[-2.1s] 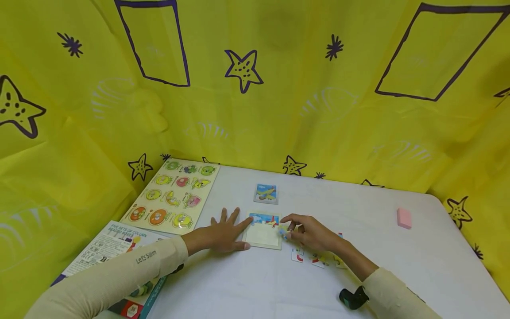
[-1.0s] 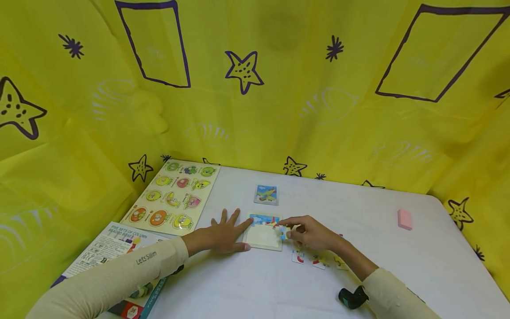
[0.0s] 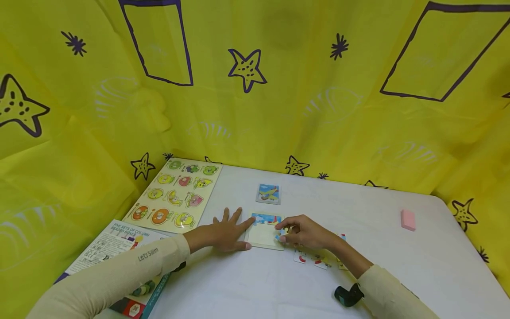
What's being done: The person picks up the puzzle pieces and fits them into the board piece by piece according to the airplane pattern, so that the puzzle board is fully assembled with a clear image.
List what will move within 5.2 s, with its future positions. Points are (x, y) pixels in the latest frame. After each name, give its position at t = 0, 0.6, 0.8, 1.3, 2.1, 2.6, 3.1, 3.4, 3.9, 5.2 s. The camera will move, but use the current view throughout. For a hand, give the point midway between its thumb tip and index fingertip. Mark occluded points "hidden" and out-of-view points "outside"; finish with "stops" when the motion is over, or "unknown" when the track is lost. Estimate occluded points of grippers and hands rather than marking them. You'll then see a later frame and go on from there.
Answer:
blue and yellow jigsaw piece: (280, 236) (278, 237) (275, 237) (269, 232) (259, 227) stops
right hand: (282, 236) (281, 236) (279, 239) (272, 233) (263, 229) (259, 230) (261, 230) (261, 230) (261, 229) (276, 226)

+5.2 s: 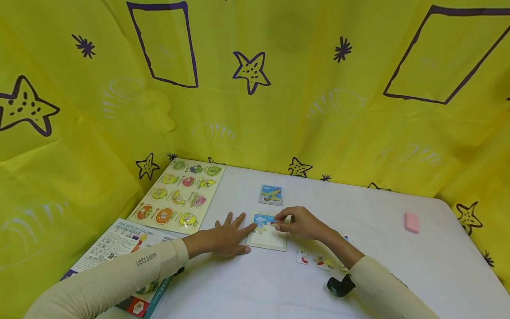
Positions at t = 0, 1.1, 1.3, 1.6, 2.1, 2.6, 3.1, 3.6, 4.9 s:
jigsaw piece with yellow airplane body: (323, 234) (323, 234) (324, 233) (324, 234) (321, 233) (318, 231) (316, 232) (310, 234) (300, 238)
right hand: (279, 226) (328, 234) (327, 235) (325, 235) (324, 235) (320, 233) (320, 233) (314, 234) (302, 237)

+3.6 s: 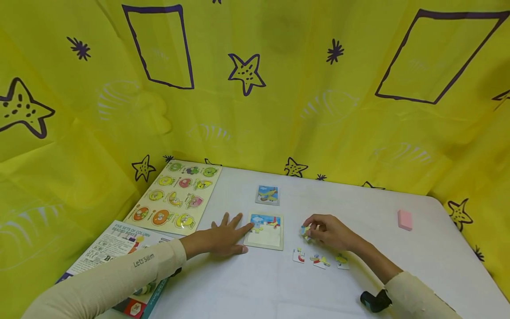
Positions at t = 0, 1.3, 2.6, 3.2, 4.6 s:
jigsaw piece with yellow airplane body: (306, 232) (296, 237) (277, 232) (270, 229) (265, 230)
right hand: (310, 232) (298, 236) (281, 233) (275, 228) (272, 229)

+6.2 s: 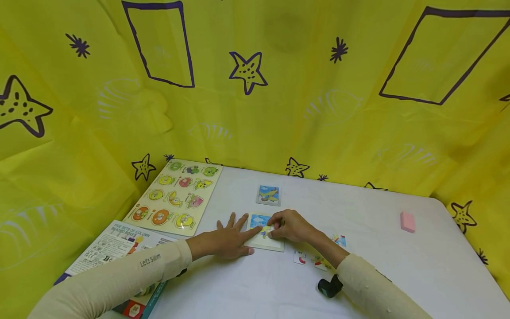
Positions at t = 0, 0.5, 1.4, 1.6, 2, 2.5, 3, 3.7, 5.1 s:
right hand: (272, 232) (271, 232) (272, 232) (274, 232) (285, 230) (304, 231) (321, 230) (335, 234) (345, 241)

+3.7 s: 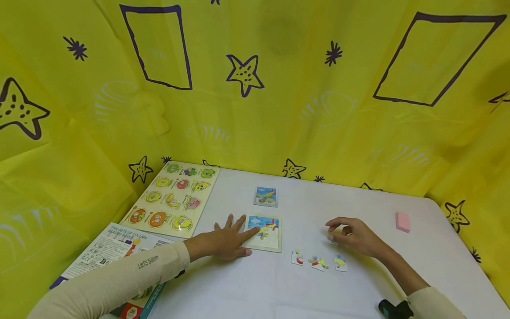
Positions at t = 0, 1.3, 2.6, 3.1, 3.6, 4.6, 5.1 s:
blue jigsaw piece with airplane tail: hidden (336, 240) (329, 238) (323, 238) (316, 238) (298, 238) (289, 234)
right hand: (332, 234) (342, 241) (334, 238) (329, 239) (322, 240) (304, 240) (294, 237)

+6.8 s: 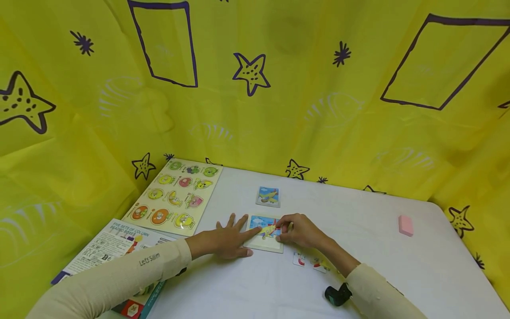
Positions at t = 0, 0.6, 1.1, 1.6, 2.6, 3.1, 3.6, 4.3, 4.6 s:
right hand: (280, 235) (281, 235) (281, 235) (280, 235) (282, 236) (300, 243) (303, 258) (302, 258) (297, 254)

